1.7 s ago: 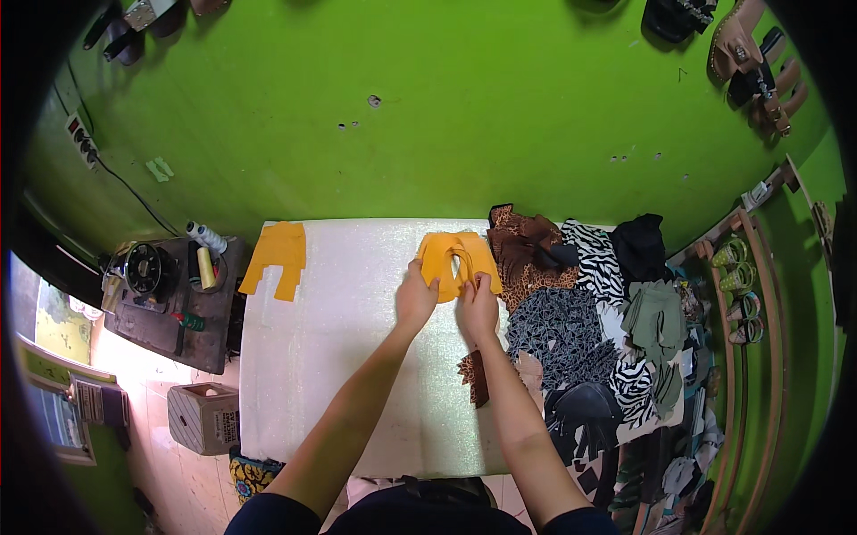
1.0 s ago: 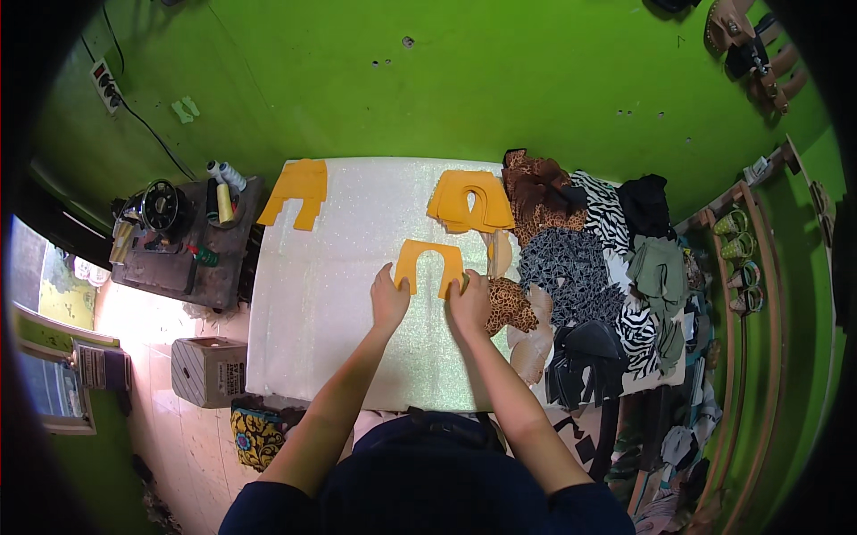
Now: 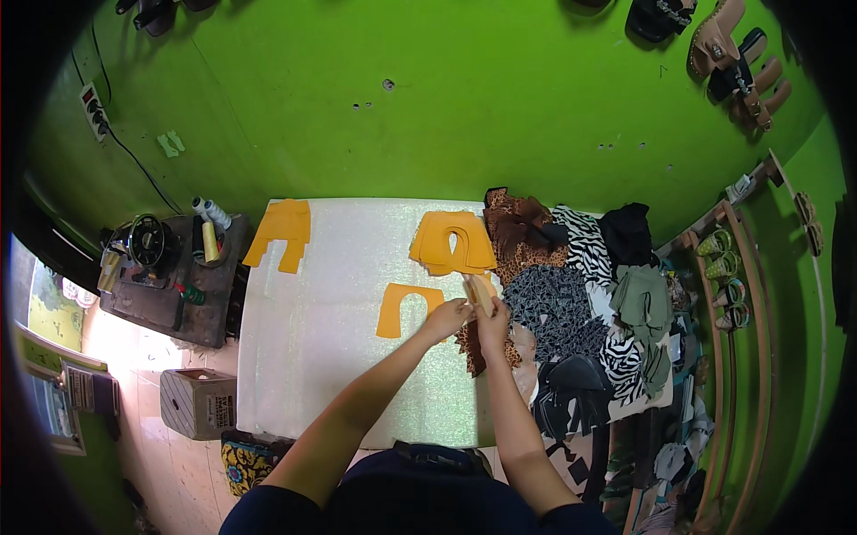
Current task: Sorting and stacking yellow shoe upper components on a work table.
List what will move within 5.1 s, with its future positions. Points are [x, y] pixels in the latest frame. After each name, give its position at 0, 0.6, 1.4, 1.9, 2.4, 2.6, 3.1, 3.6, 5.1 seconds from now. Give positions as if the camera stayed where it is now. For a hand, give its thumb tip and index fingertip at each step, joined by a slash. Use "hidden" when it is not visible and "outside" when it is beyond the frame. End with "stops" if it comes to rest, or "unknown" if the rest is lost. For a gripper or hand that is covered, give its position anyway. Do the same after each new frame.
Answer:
yellow U-shaped shoe upper: [433, 298] [433, 298] [433, 298] [433, 298] [433, 298] [433, 298] [431, 297] [421, 317] [275, 253]
small curved yellow piece: [482, 294] [483, 289] [450, 288] [421, 322] [412, 297] [415, 295] [417, 296] [417, 294] [282, 239]
left hand: [470, 307]/[466, 300] [475, 295]/[478, 292] [440, 294]/[439, 291] [414, 321]/[411, 313] [396, 303]/[393, 300] [399, 302]/[396, 298] [394, 304]/[392, 288] [396, 303]/[396, 298] [273, 247]/[270, 239]
right hand: [476, 305]/[493, 297] [475, 303]/[477, 294] [480, 293]/[486, 291] [433, 326]/[429, 318] [430, 305]/[435, 296] [433, 305]/[438, 298] [434, 307]/[450, 301] [431, 304]/[441, 303] [305, 248]/[314, 252]

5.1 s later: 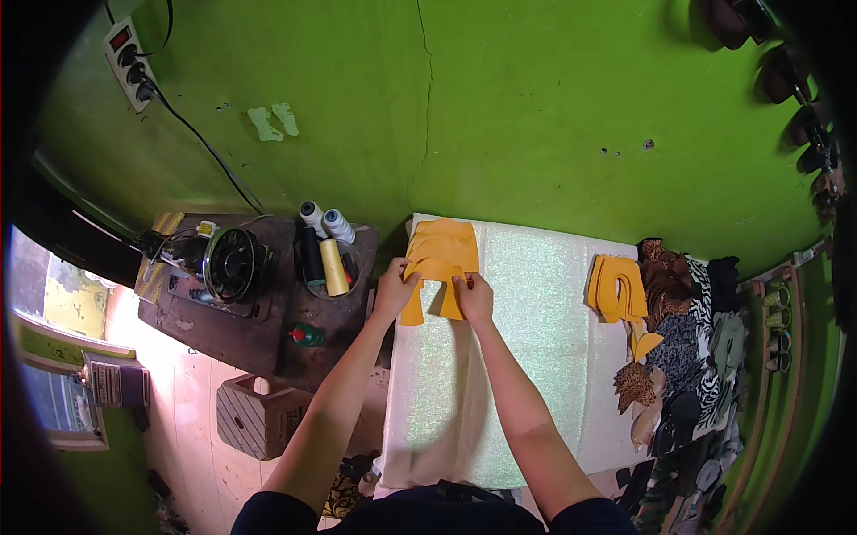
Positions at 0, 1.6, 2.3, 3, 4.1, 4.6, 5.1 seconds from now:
yellow U-shaped shoe upper: [629, 286] [629, 286] [629, 286] [641, 291] [632, 364] [646, 373] [646, 373]
small curved yellow piece: [648, 344] [648, 344] [648, 344] [648, 344] [639, 346] [636, 347] [619, 346]
left hand: [412, 273]/[405, 262] [553, 329]/[552, 321] [588, 293]/[579, 283] [583, 301]/[575, 291] [582, 355]/[576, 336] [609, 346]/[603, 340] [588, 342]/[586, 342]
right hand: [454, 277]/[461, 280] [570, 320]/[571, 314] [616, 299]/[631, 291] [615, 304]/[615, 298] [634, 336]/[632, 324] [623, 339]/[620, 333] [629, 323]/[622, 320]

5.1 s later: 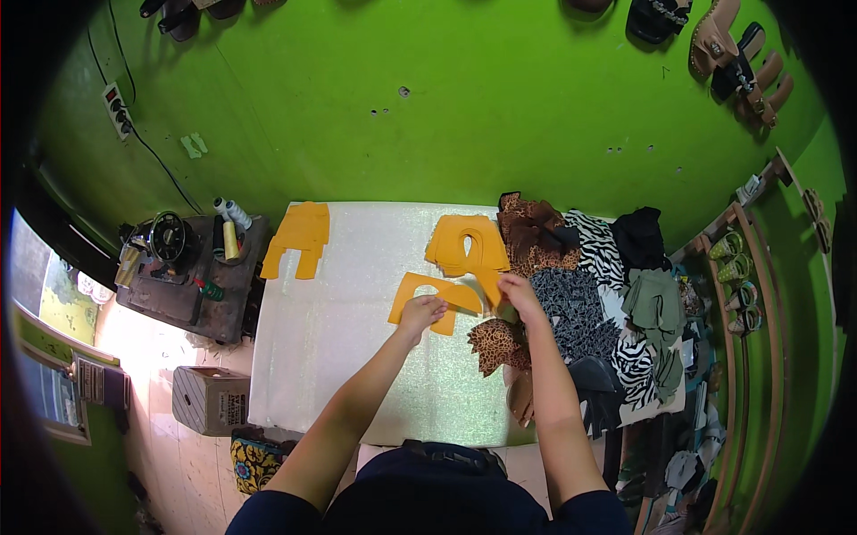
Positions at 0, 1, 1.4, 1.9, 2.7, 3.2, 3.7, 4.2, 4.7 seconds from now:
yellow U-shaped shoe upper: [446, 317] [446, 317] [446, 317] [439, 302] [433, 310] [319, 291] [289, 270] [295, 276] [307, 274]
small curved yellow piece: [459, 296] [425, 285] [427, 285] [425, 286] [430, 288] [324, 269] [289, 250] stops
left hand: [441, 300]/[445, 302] [408, 290]/[404, 295] [409, 293]/[403, 295] [409, 293]/[402, 291] [405, 294]/[407, 290] [316, 279]/[307, 266] [286, 261]/[275, 245] [286, 262]/[284, 252] [350, 281]/[350, 276]
right hand: [497, 283]/[493, 282] [446, 295]/[449, 291] [446, 297]/[449, 293] [444, 298]/[454, 293] [446, 295]/[455, 298] [354, 273]/[362, 274] [318, 256]/[325, 253] [322, 260]/[330, 256] [372, 273]/[378, 273]

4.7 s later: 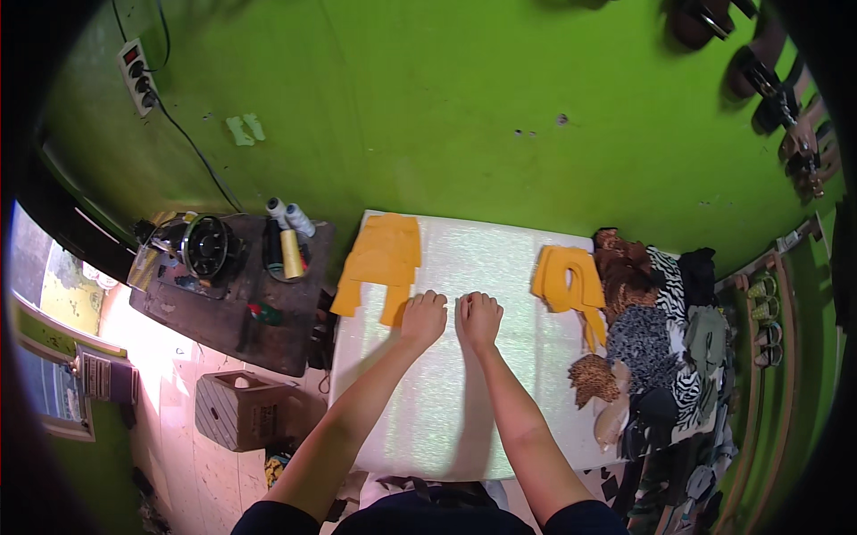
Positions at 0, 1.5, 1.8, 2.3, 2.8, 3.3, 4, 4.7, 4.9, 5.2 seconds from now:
yellow U-shaped shoe upper: [581, 278] [578, 279] [575, 275] [550, 298] [533, 328] [540, 334] [537, 325] [540, 357] stops
small curved yellow piece: [596, 328] [596, 328] [596, 328] [596, 328] [596, 328] [596, 328] [587, 320] [569, 336] [549, 343] [529, 336]
left hand: [442, 309]/[441, 303] [549, 290]/[544, 280] [533, 284]/[509, 259] [514, 311]/[491, 294] [501, 341]/[479, 317] [493, 343]/[488, 321] [562, 338]/[561, 324] [550, 329]/[548, 332] [526, 339]/[524, 338] [506, 335]/[502, 331]
right hand: [465, 300]/[470, 300] [591, 283]/[590, 280] [580, 301]/[580, 292] [562, 321]/[560, 313] [553, 343]/[552, 334] [536, 358]/[541, 357] [583, 325]/[587, 314] [573, 342]/[574, 334] [559, 341]/[564, 330] [539, 334]/[541, 326]

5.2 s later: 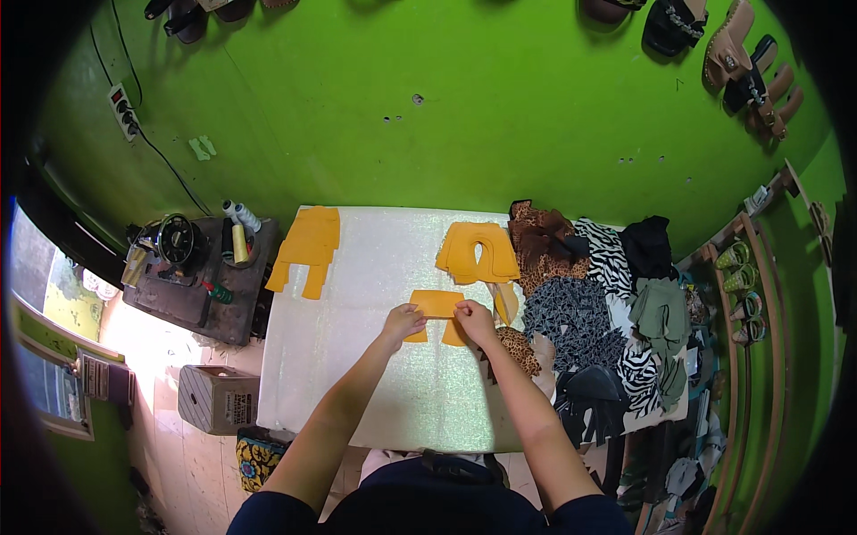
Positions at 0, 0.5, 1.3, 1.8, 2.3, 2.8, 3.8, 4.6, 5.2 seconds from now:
yellow U-shaped shoe upper: [454, 332] [454, 332] [452, 333] [453, 333] [440, 330] [373, 315] [309, 297] [312, 288] [312, 288]
small curved yellow piece: [438, 309] [435, 295] [434, 295] [437, 295] [422, 297] [352, 283] [298, 268] stops
left hand: [422, 311]/[421, 309] [420, 303]/[414, 308] [421, 308]/[412, 308] [420, 305]/[412, 298] [404, 307]/[393, 296] [344, 292]/[333, 280] [293, 278]/[286, 266] [316, 302]/[310, 281] [420, 305]/[416, 286]
right hand: [455, 310]/[460, 303] [457, 301]/[459, 298] [456, 305]/[460, 298] [456, 303]/[463, 300] [443, 298]/[448, 296] [380, 284]/[386, 279] [326, 277]/[335, 275] [313, 303]/[319, 278] [419, 304]/[427, 284]

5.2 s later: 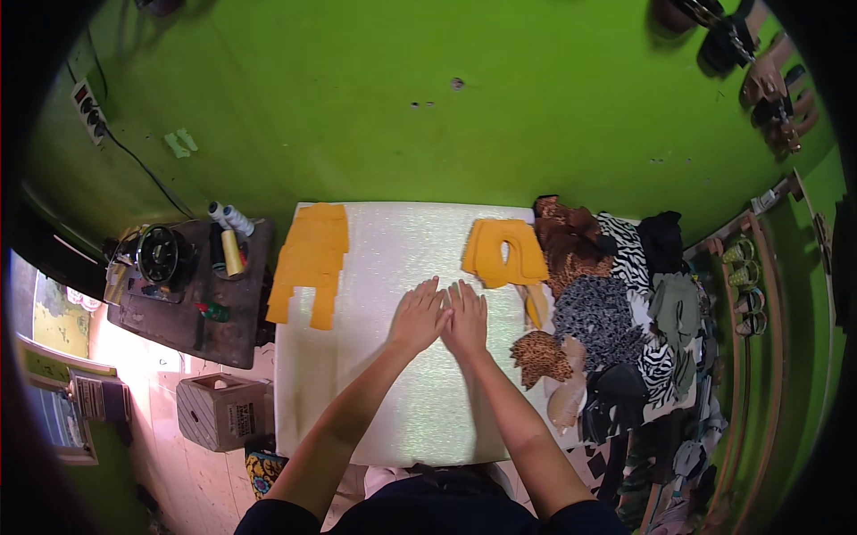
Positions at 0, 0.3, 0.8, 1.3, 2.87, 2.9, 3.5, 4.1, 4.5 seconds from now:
yellow U-shaped shoe upper: [522, 253] [522, 253] [522, 253] [520, 252] [514, 265] [508, 272] [470, 343] [492, 334] [495, 336]
left hand: [447, 311]/[440, 289] [473, 278]/[472, 262] [478, 278]/[472, 260] [473, 277]/[473, 268] [476, 296]/[475, 289] [473, 300]/[472, 293] [457, 342]/[456, 317] [446, 321]/[443, 310] [481, 318]/[479, 305]
right hand: [445, 310]/[452, 288] [518, 278]/[521, 264] [519, 279]/[525, 262] [519, 279]/[523, 267] [508, 268]/[529, 241] [507, 270]/[522, 249] [471, 330]/[480, 324] [485, 328]/[491, 307] [525, 300]/[538, 291]

